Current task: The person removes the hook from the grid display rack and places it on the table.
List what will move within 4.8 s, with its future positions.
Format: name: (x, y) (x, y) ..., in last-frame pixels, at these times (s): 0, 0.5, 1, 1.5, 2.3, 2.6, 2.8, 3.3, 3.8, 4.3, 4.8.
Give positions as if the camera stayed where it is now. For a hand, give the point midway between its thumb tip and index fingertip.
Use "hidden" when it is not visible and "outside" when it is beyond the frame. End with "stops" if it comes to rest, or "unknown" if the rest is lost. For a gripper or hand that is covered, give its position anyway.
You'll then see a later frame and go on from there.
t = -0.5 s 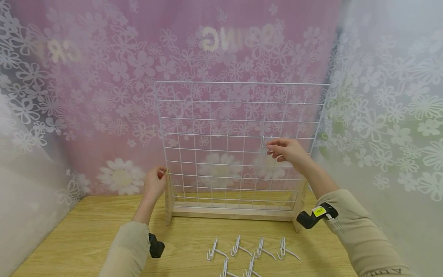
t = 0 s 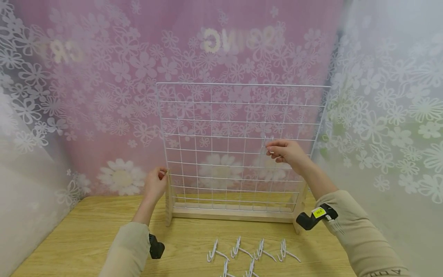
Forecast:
white metal hook: (267, 148) (269, 152) (275, 164) (275, 180) (273, 206) (273, 217) (274, 222) (275, 238) (278, 252) (278, 265) (278, 270)
right hand: (271, 148) (273, 153) (279, 166) (280, 182) (281, 212) (282, 221) (282, 226) (285, 241) (289, 253) (290, 266) (288, 272)

